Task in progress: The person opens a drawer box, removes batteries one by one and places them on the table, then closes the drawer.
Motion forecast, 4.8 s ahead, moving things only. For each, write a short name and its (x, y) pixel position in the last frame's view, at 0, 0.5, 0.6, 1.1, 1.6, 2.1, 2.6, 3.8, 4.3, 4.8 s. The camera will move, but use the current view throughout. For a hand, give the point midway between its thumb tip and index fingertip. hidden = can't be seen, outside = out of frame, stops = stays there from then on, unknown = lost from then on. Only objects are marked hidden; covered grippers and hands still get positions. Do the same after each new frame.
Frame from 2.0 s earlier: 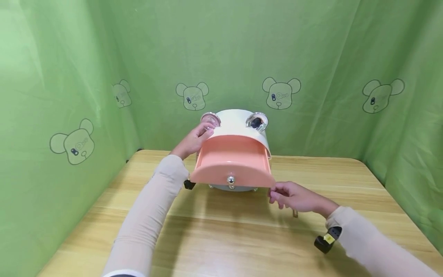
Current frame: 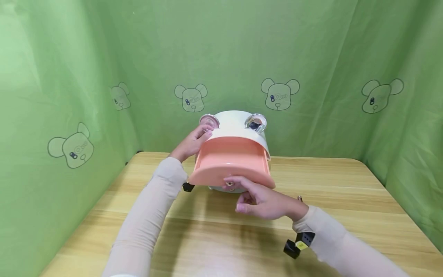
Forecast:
pink drawer: (231, 175) (232, 172) (232, 171) (232, 165) (232, 158) (232, 153) (232, 150) stops
right hand: (240, 193) (240, 187) (240, 185) (240, 176) (238, 164) (238, 157) (238, 156) (239, 153) (245, 156) (244, 174)

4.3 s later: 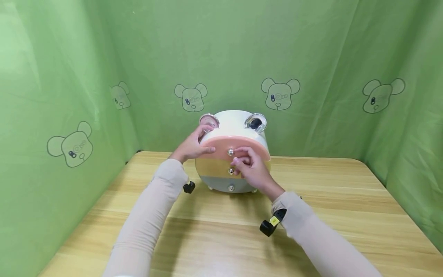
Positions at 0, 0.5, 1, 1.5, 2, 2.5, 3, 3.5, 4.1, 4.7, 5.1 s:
yellow drawer: (230, 168) (230, 168) (231, 169) (230, 169) (229, 169) (229, 169) (230, 171) (231, 174) (230, 179) (230, 182) (231, 184)
left hand: (226, 139) (226, 139) (227, 140) (229, 136) (229, 139) (230, 139) (230, 139) (229, 141) (229, 137) (234, 138) (235, 137)
right hand: (245, 155) (244, 174) (239, 174) (238, 172) (237, 172) (238, 171) (238, 173) (238, 176) (238, 180) (238, 182) (238, 185)

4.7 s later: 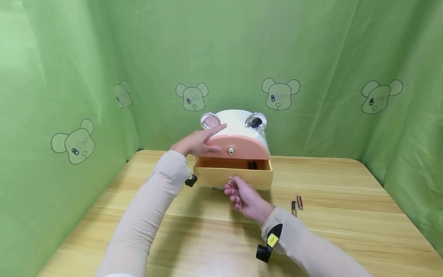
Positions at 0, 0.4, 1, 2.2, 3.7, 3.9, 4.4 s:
yellow drawer: (232, 178) (232, 180) (233, 183) (231, 190) (231, 199) hidden hidden
right hand: (238, 181) (238, 183) (238, 188) (236, 195) (235, 204) unknown

